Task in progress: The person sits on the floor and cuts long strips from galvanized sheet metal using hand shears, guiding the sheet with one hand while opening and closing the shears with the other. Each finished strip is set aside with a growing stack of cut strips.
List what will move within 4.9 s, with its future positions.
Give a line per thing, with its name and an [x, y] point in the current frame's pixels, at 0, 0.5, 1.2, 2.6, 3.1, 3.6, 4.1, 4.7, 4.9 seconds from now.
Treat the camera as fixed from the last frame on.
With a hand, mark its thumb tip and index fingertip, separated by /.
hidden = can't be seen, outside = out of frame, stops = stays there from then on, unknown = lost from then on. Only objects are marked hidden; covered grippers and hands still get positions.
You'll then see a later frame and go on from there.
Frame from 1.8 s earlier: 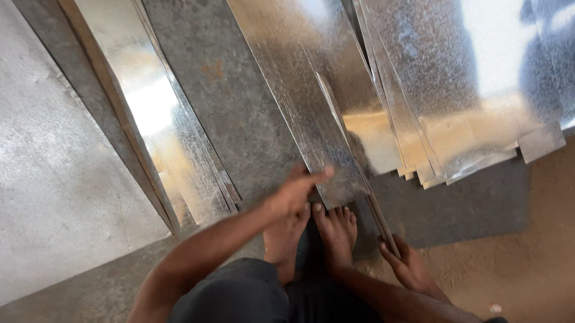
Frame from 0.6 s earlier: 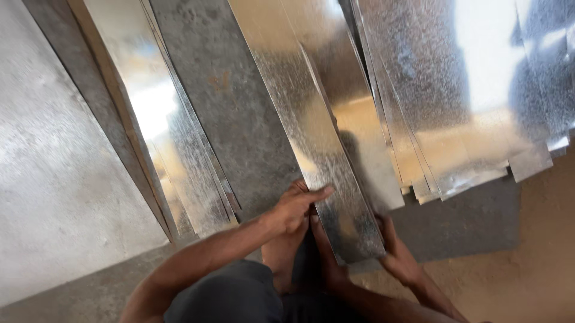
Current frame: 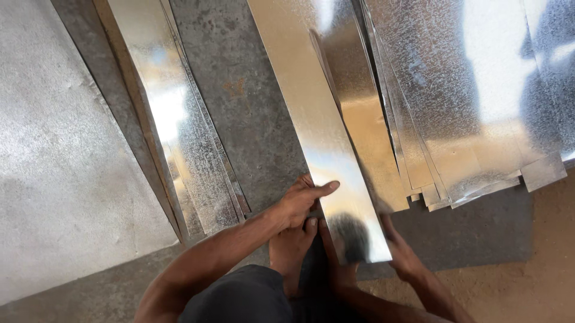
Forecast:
long rusty metal hand shears: [341, 117] [333, 103] [353, 170] [347, 143] [349, 130] [347, 122] [316, 116] stops
long galvanized metal strip: [314, 121] [309, 121] [321, 150] [335, 182] [336, 181] [330, 180] [177, 79] [167, 109] [167, 109]
narrow galvanized metal sheet: [358, 103] [355, 98] [370, 133] [375, 145] [378, 147] [378, 154] [378, 154] [373, 138] [341, 101]
left hand: [335, 190]/[336, 192] [333, 191]/[339, 194] [289, 201]/[303, 216] [339, 193]/[338, 191] [341, 198]/[340, 185] [335, 181]/[334, 178] [173, 28]/[164, 33] [227, 120]/[198, 103] [342, 228]/[338, 194]
right hand: [373, 233]/[376, 213] [370, 210]/[371, 198] [382, 259]/[391, 265] [379, 267]/[380, 234] [380, 231]/[382, 213] [375, 198]/[377, 189] [354, 228]/[365, 218] [425, 234]/[431, 240] [396, 204]/[402, 201]

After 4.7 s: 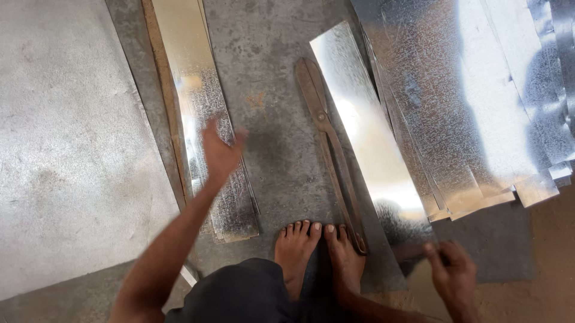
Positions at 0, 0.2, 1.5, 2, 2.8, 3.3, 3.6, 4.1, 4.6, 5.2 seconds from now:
long rusty metal hand shears: [325, 131] [325, 131] [325, 131] [325, 131] [366, 181] [369, 195] stops
narrow galvanized metal sheet: [376, 153] [349, 112] [227, 96] stops
wide scored galvanized metal sheet: hidden hidden [399, 122] [374, 103] [366, 89] [376, 110] [378, 118] [376, 113] [374, 115] [379, 124]
left hand: [247, 127]/[223, 112] [347, 225]/[343, 195] [306, 174]/[318, 174] [322, 181]/[313, 184] [337, 126]/[331, 118] [343, 149]/[334, 141] [343, 149]/[333, 143] [339, 143]/[337, 138] [340, 143]/[336, 137] [342, 174]/[341, 169]
right hand: [427, 243]/[434, 251] [396, 198]/[402, 196] [419, 217]/[414, 223] [386, 211]/[374, 213] [337, 246]/[337, 239] [379, 298]/[376, 287] [379, 296]/[376, 285] [385, 292]/[382, 292] [379, 297]/[385, 315] [382, 293]/[387, 313]

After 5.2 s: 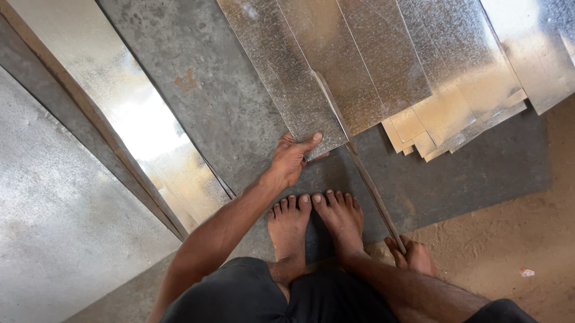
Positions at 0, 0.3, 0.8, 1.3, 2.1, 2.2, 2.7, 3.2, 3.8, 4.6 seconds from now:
long rusty metal hand shears: [353, 153] [358, 154] [357, 154] [353, 146] [335, 120] [336, 118] [316, 87] [307, 60] [298, 56] [334, 129]
wide scored galvanized metal sheet: [346, 58] [354, 73] [351, 65] [362, 73] [359, 77] [357, 74] [358, 66] [359, 54] [360, 42] [374, 80]
long galvanized metal strip: [283, 72] [287, 88] [289, 86] [295, 99] [294, 108] [297, 105] [297, 112] [297, 112] [292, 109] [296, 115]
left hand: [317, 134]/[316, 127] [337, 177]/[343, 172] [316, 137]/[317, 131] [327, 156]/[329, 151] [311, 137]/[310, 139] [311, 135]/[310, 138] [313, 149]/[317, 146] [311, 148]/[318, 147] [291, 139]/[307, 139] [282, 126]/[294, 123]
right hand: [389, 241]/[398, 257] [393, 241]/[393, 233] [389, 235]/[390, 233] [386, 222]/[392, 231] [389, 231]/[388, 220] [387, 227]/[384, 213] [373, 198]/[373, 180] [359, 166]/[359, 153] [339, 158]/[346, 149] [379, 206]/[386, 192]

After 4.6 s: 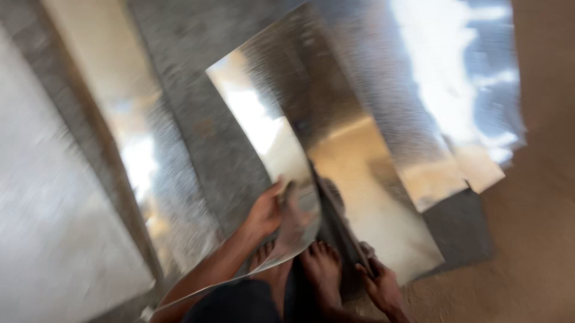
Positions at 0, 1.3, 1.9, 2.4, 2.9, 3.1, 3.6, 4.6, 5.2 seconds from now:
long rusty metal hand shears: [323, 190] [313, 161] [302, 157] [280, 151] [280, 151] [280, 151] [318, 223] [330, 204] [329, 203]
wide scored galvanized metal sheet: [355, 157] [361, 172] [362, 178] [362, 178] [364, 163] [351, 130] [275, 106] [302, 110] [305, 118]
long galvanized metal strip: [292, 175] [308, 213] [291, 203] [153, 140] [153, 157] stops
left hand: [279, 183]/[288, 183] [315, 217]/[316, 213] [290, 190]/[288, 191] [154, 110]/[145, 110] [210, 156]/[210, 149] [289, 210]/[315, 211] [283, 196]/[278, 187] [289, 158]/[289, 151] [290, 161]/[292, 156]
right hand: [358, 266]/[363, 254] [359, 253]/[360, 247] [336, 229]/[345, 226] [380, 242]/[400, 228] [447, 221]/[441, 238] [420, 170]/[415, 184] [317, 243]/[330, 218] [367, 302]/[362, 291] [360, 290]/[365, 289]

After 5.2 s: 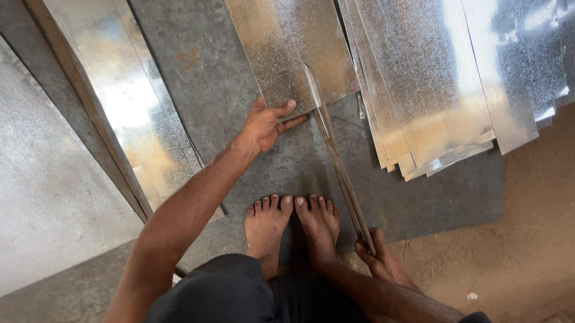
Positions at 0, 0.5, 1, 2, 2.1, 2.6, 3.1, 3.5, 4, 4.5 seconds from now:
long rusty metal hand shears: [333, 153] [333, 157] [334, 158] [336, 157] [330, 149] [331, 151] [322, 121] [325, 123] [307, 78] hidden
wide scored galvanized metal sheet: [314, 45] [312, 42] [321, 59] [333, 81] [335, 90] [337, 95] [334, 80] [334, 81] [330, 74] [336, 86]
long galvanized metal strip: hidden hidden [274, 70] [285, 102] [287, 111] [290, 111] [287, 106] [289, 101] [291, 107] [277, 128]
left hand: [292, 101]/[295, 94] [288, 98]/[283, 88] [304, 144]/[301, 136] [306, 155]/[306, 150] [312, 169]/[313, 165] [302, 152]/[304, 145] [303, 153]/[304, 149] [305, 151]/[307, 147] [306, 156]/[309, 158] [257, 135]/[274, 136]
right hand: [356, 242]/[361, 241] [354, 241]/[362, 258] [356, 241]/[359, 246] [359, 243]/[357, 236] [359, 239]/[360, 230] [355, 251]/[361, 254] [356, 232]/[359, 211] [358, 228]/[360, 222] [346, 195]/[348, 173] [342, 176]/[338, 170]

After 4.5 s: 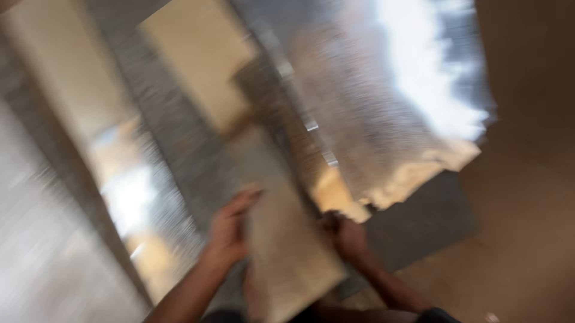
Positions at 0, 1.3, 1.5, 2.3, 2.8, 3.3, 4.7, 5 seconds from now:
long rusty metal hand shears: hidden [313, 182] [317, 180] [299, 155] [290, 146] [261, 152] [255, 157] [255, 157]
wide scored galvanized metal sheet: [301, 144] [308, 158] [310, 154] [309, 160] [313, 173] [313, 173] [149, 152] [133, 158]
long galvanized metal strip: [261, 184] [288, 191] [290, 190] [292, 198] [293, 204] [145, 155] hidden hidden
left hand: [245, 193]/[259, 192] [290, 204]/[290, 197] [292, 199]/[292, 191] [298, 215]/[297, 206] [297, 219]/[298, 211] [134, 133]/[131, 137] [176, 221]/[171, 219] [173, 235]/[168, 240]
right hand: [330, 219]/[325, 215] [358, 262]/[361, 262] [363, 263]/[364, 259] [342, 241]/[339, 229] [335, 211]/[334, 211] [309, 249]/[323, 232] [369, 166]/[383, 155] [417, 151]/[445, 141]

